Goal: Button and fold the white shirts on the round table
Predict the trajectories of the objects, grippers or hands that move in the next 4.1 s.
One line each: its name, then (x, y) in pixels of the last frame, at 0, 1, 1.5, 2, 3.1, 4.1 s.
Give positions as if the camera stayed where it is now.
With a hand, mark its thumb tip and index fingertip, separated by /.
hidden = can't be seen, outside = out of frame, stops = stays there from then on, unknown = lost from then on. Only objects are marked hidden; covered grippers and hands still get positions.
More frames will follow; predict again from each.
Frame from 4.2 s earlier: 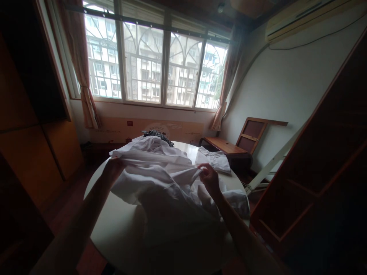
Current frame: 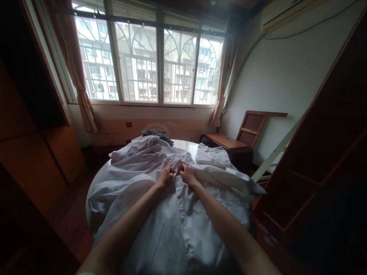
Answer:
left hand: (170, 174)/(173, 165) (154, 144)/(156, 146) unknown
right hand: (181, 171)/(180, 170) (198, 150)/(195, 153) (183, 164)/(181, 163) (170, 168)/(171, 163) (171, 172)/(166, 166) (175, 167)/(173, 165)

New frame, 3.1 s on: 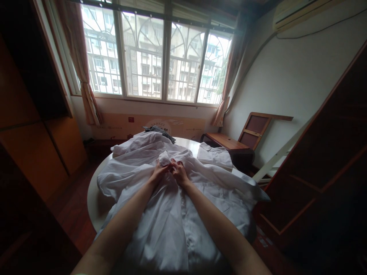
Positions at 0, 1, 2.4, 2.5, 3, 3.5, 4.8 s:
left hand: (172, 166)/(171, 161) (171, 165)/(168, 164) (172, 166)/(170, 166) (172, 166)/(171, 166) (171, 167)/(170, 167) (172, 168)/(170, 169) (173, 166)/(171, 166)
right hand: (172, 169)/(168, 163) (177, 165)/(175, 163) (173, 165)/(173, 163) (174, 164)/(173, 164) (173, 165)/(173, 169) unknown

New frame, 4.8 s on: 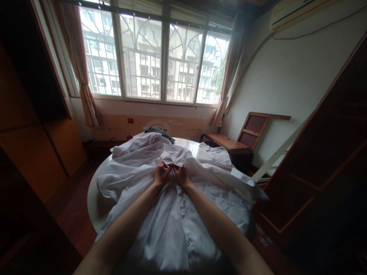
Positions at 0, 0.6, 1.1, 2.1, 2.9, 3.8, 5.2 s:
right hand: (173, 166)/(170, 165) (171, 166)/(170, 167) (171, 167)/(173, 170) (171, 167)/(175, 169) (171, 169)/(173, 171) (178, 162)/(178, 167) (174, 165)/(176, 168)

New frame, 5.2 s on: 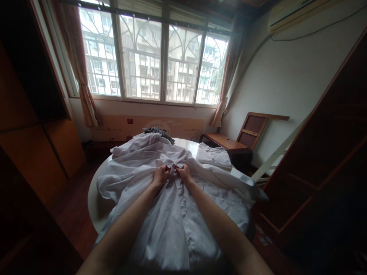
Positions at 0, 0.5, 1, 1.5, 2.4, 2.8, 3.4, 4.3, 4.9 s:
white button-up shirt: (174, 208) (174, 208) (175, 207) (179, 201) (179, 207) stops
left hand: (169, 169)/(169, 171) (172, 181)/(170, 180) (169, 185)/(165, 185) (175, 157)/(174, 162) (173, 172)/(174, 171) stops
right hand: (174, 165)/(176, 168) (172, 177)/(175, 175) (174, 180)/(177, 179) (185, 152)/(184, 156) (176, 172)/(175, 170) (178, 170)/(175, 173) (177, 172)/(175, 171) stops

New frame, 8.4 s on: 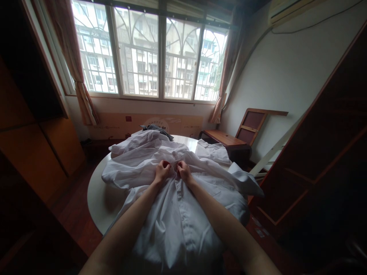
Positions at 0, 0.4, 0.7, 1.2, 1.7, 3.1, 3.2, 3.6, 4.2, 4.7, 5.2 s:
left hand: (169, 165)/(170, 165) (168, 164)/(169, 163) (169, 165)/(170, 166) (172, 168)/(173, 169) (159, 190)/(157, 184) (174, 173)/(173, 173) (172, 173)/(172, 173) (173, 169)/(173, 168) (175, 171)/(174, 172) (178, 172)/(179, 171) (178, 174)/(178, 170)
right hand: (177, 166)/(177, 167) (178, 163)/(178, 166) (179, 164)/(178, 166) (173, 170)/(176, 168) (179, 161)/(181, 159) (182, 174)/(180, 172) (183, 172)/(181, 171) (181, 168)/(181, 166) (179, 168)/(180, 171) (178, 171)/(183, 173) (179, 172)/(181, 173)

